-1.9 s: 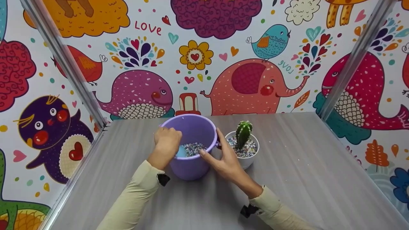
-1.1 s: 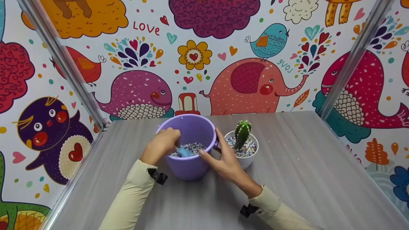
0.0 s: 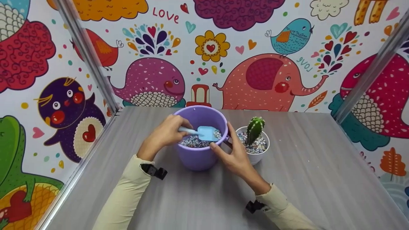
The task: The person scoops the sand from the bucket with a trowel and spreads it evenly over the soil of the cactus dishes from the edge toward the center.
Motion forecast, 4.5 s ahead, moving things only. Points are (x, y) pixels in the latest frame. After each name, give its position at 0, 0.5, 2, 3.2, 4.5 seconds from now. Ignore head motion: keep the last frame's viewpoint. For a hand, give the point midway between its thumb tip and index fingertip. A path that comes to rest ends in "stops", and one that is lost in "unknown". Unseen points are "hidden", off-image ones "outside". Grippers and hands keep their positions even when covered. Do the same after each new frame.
light blue plastic trowel: (202, 133) (197, 131) (202, 137) (198, 128) (224, 131)
left hand: (191, 134) (185, 133) (191, 137) (186, 131) (209, 134)
right hand: (219, 135) (220, 135) (218, 136) (222, 141) (259, 142)

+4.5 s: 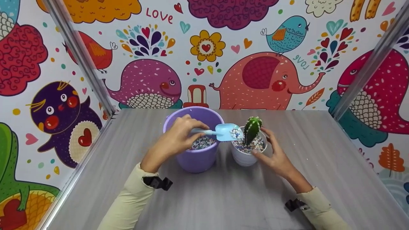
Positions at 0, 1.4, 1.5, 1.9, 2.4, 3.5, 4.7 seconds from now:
light blue plastic trowel: (221, 132) (238, 136) (239, 136) (243, 136) (243, 137) (244, 140) (249, 145)
white pot with cactus: (248, 146) (262, 146) stops
left hand: (207, 136) (226, 138) (228, 138) (234, 137) (233, 137) (235, 142) (239, 146)
right hand: (257, 142) (266, 145) (266, 145) unknown

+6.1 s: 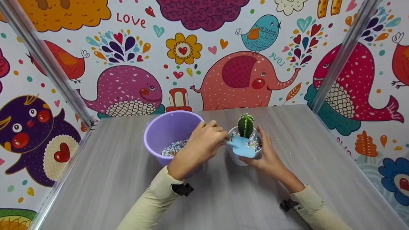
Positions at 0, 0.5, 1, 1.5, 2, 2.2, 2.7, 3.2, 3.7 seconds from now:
light blue plastic trowel: (238, 145) (239, 146) (241, 147) (238, 146) (229, 145) (222, 142) (200, 131) (180, 130) (175, 133)
left hand: (228, 144) (229, 145) (231, 146) (229, 145) (216, 145) (209, 144) (184, 136) (166, 137) (161, 138)

